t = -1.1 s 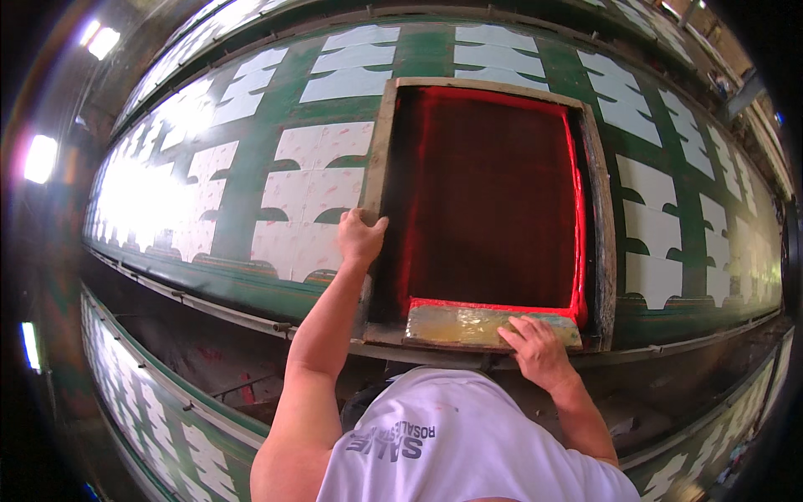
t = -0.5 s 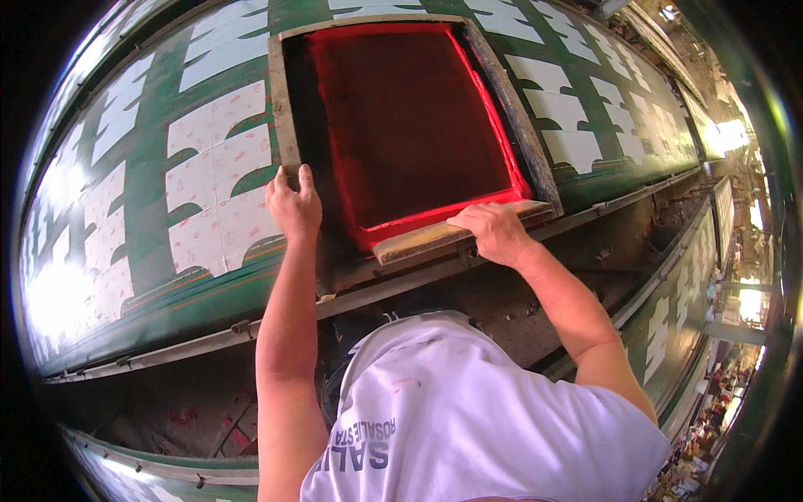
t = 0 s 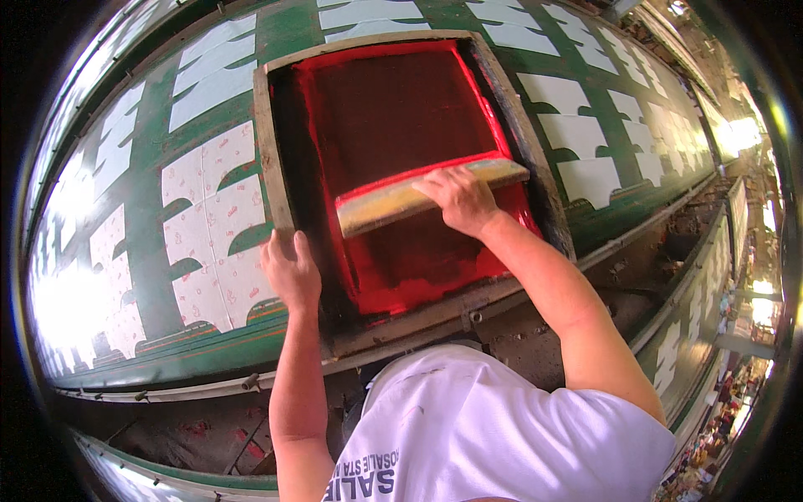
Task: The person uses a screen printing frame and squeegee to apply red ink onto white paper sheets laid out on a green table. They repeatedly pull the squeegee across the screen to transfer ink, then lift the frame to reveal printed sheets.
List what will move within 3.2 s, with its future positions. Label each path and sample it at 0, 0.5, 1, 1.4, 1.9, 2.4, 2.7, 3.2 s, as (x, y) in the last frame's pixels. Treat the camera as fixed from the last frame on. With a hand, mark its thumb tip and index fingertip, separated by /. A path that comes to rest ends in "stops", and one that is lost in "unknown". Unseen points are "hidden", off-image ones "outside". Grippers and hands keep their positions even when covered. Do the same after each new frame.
wooden squeegee: (433, 196) (386, 63) (384, 56) (419, 141) (454, 271) (452, 288) stops
left hand: (299, 235)/(275, 231) (298, 248)/(274, 242) (295, 252)/(273, 243) (294, 238)/(270, 232) (300, 227)/(273, 232) (286, 234)/(264, 244) (283, 241)/(265, 251) (288, 250)/(266, 256)
right hand: (441, 193)/(418, 184) (394, 60)/(375, 57) (393, 56)/(377, 53) (425, 142)/(407, 140) (454, 273)/(446, 269) (498, 266)/(498, 243) (529, 200)/(539, 172) (537, 194)/(537, 168)

